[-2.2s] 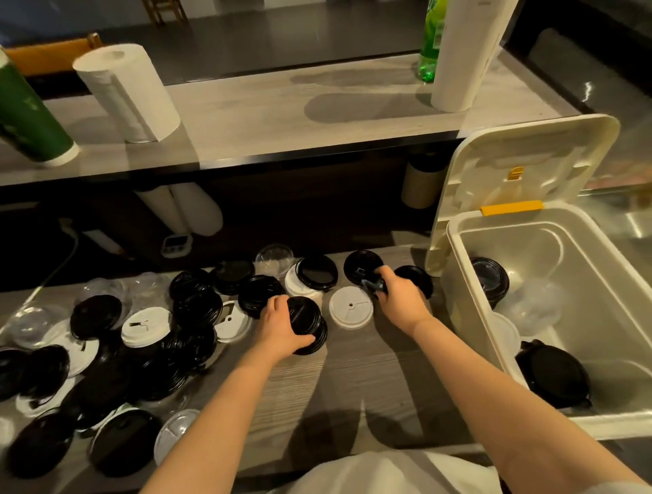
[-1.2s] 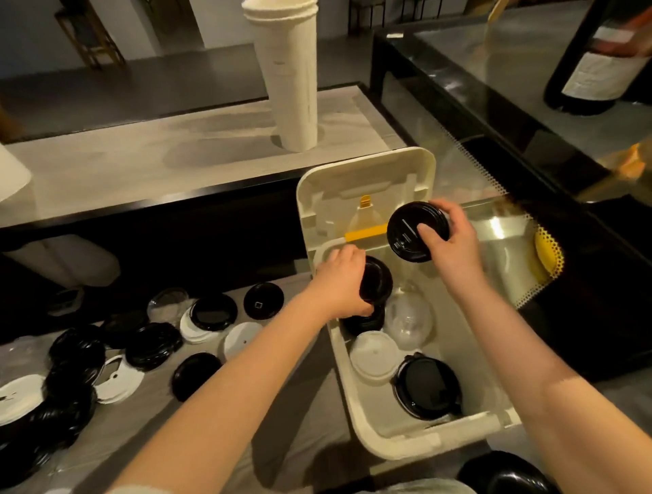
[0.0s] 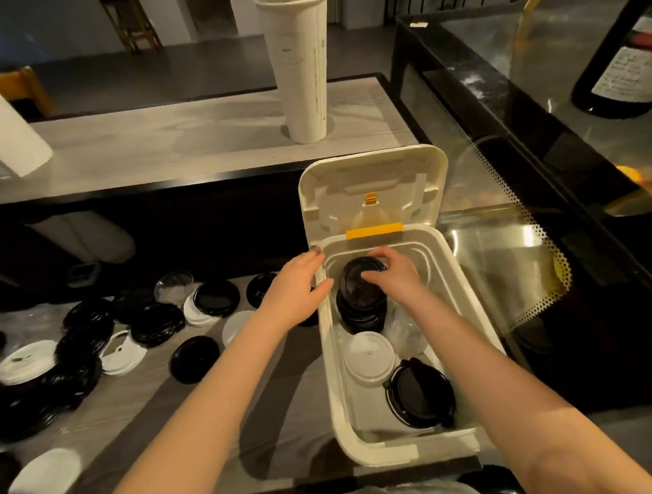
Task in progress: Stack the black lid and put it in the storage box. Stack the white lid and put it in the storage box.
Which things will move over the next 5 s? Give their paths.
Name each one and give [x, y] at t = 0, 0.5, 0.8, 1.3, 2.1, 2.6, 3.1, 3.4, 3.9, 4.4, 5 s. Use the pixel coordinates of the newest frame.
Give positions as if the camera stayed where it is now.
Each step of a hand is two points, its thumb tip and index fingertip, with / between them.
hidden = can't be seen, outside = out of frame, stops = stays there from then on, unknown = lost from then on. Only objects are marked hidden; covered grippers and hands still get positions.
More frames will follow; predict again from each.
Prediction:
black cup lid: [364, 280] [356, 295] stops
black cup lid: [194, 360] [194, 360] [194, 360] [194, 360] [194, 360] [190, 358] [181, 315] [223, 296] [290, 291] [291, 302] [333, 298]
white cup lid: [237, 327] [237, 327] [237, 327] [237, 327] [237, 327] [233, 329] [226, 286] [290, 262] [364, 337] [362, 358] [368, 360]
left hand: [333, 276]/[324, 245] [332, 282]/[325, 249] [331, 282]/[325, 250] [329, 282]/[325, 251] [174, 348]/[167, 327] [195, 381]/[187, 339] [194, 341]/[173, 297] [242, 320]/[205, 263] [312, 314]/[269, 261] [313, 321]/[268, 270] [345, 325]/[322, 261]
right hand: [362, 273]/[366, 256] [358, 285]/[361, 260] [357, 305]/[359, 272] [354, 324]/[353, 282] [238, 326]/[246, 310] [224, 351]/[248, 313] [214, 306]/[245, 257] [275, 282]/[311, 230] [367, 367]/[362, 307] [369, 379]/[349, 329] [358, 273]/[354, 261]

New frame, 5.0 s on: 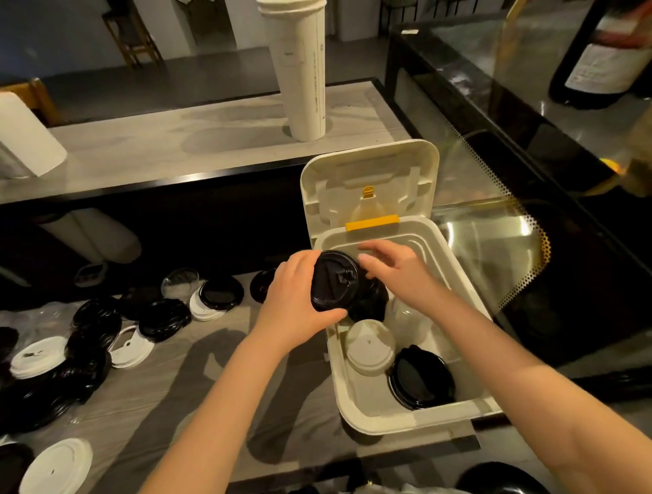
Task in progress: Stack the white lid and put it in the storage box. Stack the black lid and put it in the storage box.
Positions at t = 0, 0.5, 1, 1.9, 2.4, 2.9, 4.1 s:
black cup lid: [334, 280] [358, 271] [358, 277] stops
black cup lid: [94, 334] [94, 334] [94, 334] [94, 334] [93, 331] [71, 320] [175, 307]
black cup lid: [164, 318] [164, 318] [164, 318] [164, 318] [159, 335] [144, 309] [200, 301]
left hand: [346, 307]/[324, 248] [342, 297]/[320, 255] [328, 289]/[309, 253] [90, 348]/[80, 333] [101, 341]/[78, 327] [83, 337]/[56, 308] [160, 312]/[161, 286]
right hand: [358, 258]/[353, 248] [362, 259]/[370, 250] [358, 243]/[363, 235] [160, 327]/[168, 309] [143, 353]/[148, 325] [113, 334]/[131, 296] [167, 337]/[181, 267]

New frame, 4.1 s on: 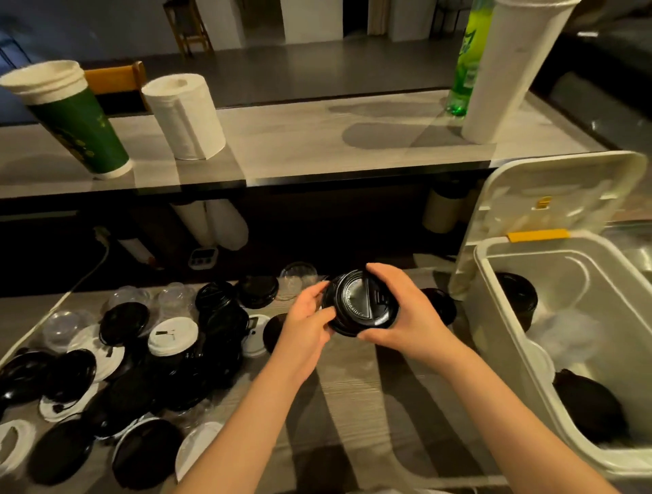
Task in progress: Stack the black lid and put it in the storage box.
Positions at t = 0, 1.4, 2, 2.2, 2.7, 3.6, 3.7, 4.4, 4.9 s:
black cup lid: [348, 305] [203, 321] [329, 285] [405, 289] [524, 312] [539, 320] [537, 318] [544, 272] [508, 292]
black cup lid: [365, 300] [205, 319] [329, 283] [402, 287] [518, 310] [534, 317] [533, 315] [542, 269] [507, 290]
black cup lid: [276, 332] [284, 332] [411, 272] [497, 274] [590, 353] [570, 406] [569, 404] [563, 407] [563, 407]
left hand: [335, 309]/[333, 281] [194, 323]/[187, 312] [317, 279]/[311, 265] [390, 283]/[388, 264] [506, 303]/[503, 286] [523, 311]/[517, 293] [521, 311]/[515, 293] [520, 280]/[499, 255] [516, 309]/[485, 269]
right hand: [356, 336]/[365, 265] [281, 358]/[291, 310] [388, 297]/[412, 238] [476, 304]/[498, 239] [607, 388]/[573, 315] [592, 423]/[570, 369] [589, 421]/[572, 371] [552, 264]/[545, 253] [510, 277]/[522, 275]

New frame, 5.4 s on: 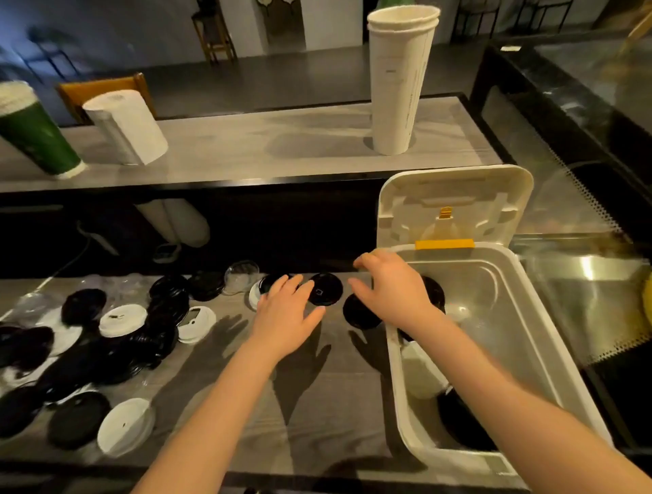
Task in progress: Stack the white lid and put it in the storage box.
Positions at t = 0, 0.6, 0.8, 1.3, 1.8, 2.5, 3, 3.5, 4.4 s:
white cup lid: [122, 320] [122, 320] [122, 320] [131, 312] [127, 297] [119, 306] [125, 305] [124, 297] [184, 274]
white cup lid: [196, 324] [196, 324] [196, 324] [202, 323] [184, 286] [120, 295] [122, 302] [121, 294] [182, 272]
black cup lid: hidden hidden hidden outside outside outside outside [120, 322] [152, 284]
left hand: [322, 302]/[311, 273] [142, 324]/[137, 302] [123, 319]/[120, 302] [136, 320]/[132, 301] [140, 310]/[120, 284] [108, 292]/[116, 273] [116, 304]/[119, 281] [115, 294]/[114, 284] [176, 272]/[174, 259]
right hand: [348, 274]/[352, 257] [191, 315]/[201, 295] [182, 330]/[196, 298] [192, 341]/[210, 304] [168, 300]/[197, 265] [108, 318]/[127, 269] [130, 298]/[133, 281] [181, 352]/[196, 303] [235, 290]/[240, 269]

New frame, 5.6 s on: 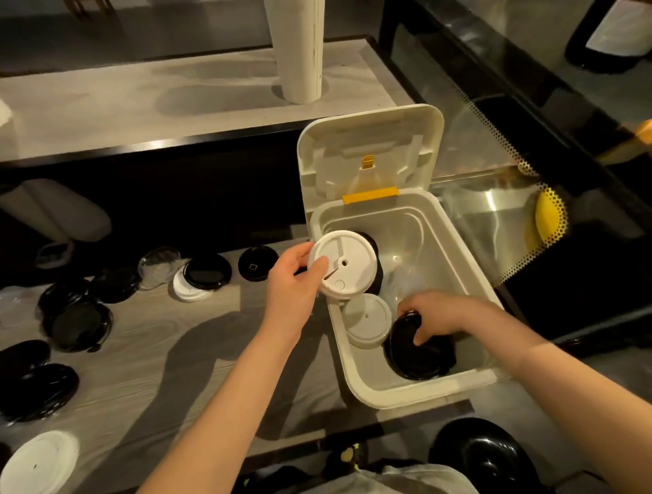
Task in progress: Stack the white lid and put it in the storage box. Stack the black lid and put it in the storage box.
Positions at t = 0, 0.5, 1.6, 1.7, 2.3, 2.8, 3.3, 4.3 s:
white cup lid: [342, 265] [345, 258] [363, 314] stops
white cup lid: [342, 263] [344, 256] [363, 311] stops
black cup lid: [43, 390] [43, 390] [43, 390] [43, 390] [43, 390] [43, 390] [46, 386] [50, 340]
left hand: [323, 257]/[318, 240] [327, 248]/[323, 234] [335, 275]/[329, 242] [334, 276]/[328, 242] [286, 268]/[270, 237] [102, 345]/[80, 319] [58, 400]/[22, 362] [2, 414]/outside
right hand: [413, 344]/[396, 320] [407, 324]/[416, 313] [364, 335]/[358, 297] [361, 337]/[357, 298] [328, 263]/[329, 234] [143, 319]/[148, 295] [87, 358]/[96, 335] [37, 338]/[53, 314]

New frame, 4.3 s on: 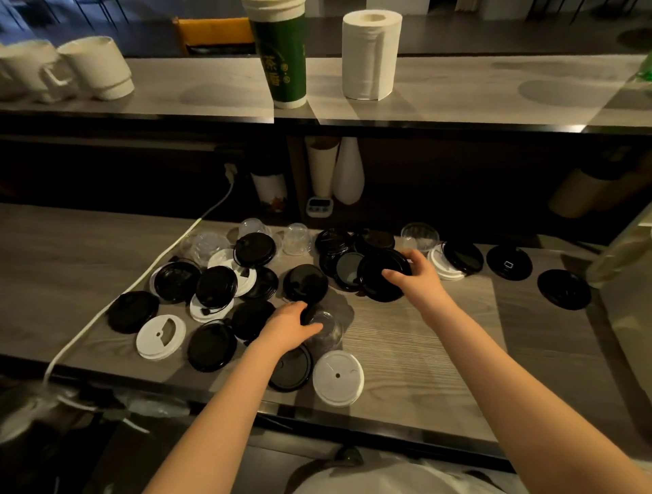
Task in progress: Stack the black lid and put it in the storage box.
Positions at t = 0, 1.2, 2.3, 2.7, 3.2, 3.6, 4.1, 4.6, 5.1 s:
black cup lid: [383, 275] [643, 258] outside outside hidden hidden hidden hidden hidden
black cup lid: [254, 319] [500, 247] [638, 258] outside outside outside stops
left hand: [322, 322]/[303, 301] [557, 231]/[555, 219] outside outside outside outside [517, 266]/[495, 243] [481, 266]/[466, 248] [520, 279]/[515, 241]
right hand: [382, 270]/[390, 254] outside outside outside outside outside [583, 267]/[573, 250] [558, 301]/[558, 267] [551, 294]/[569, 268]

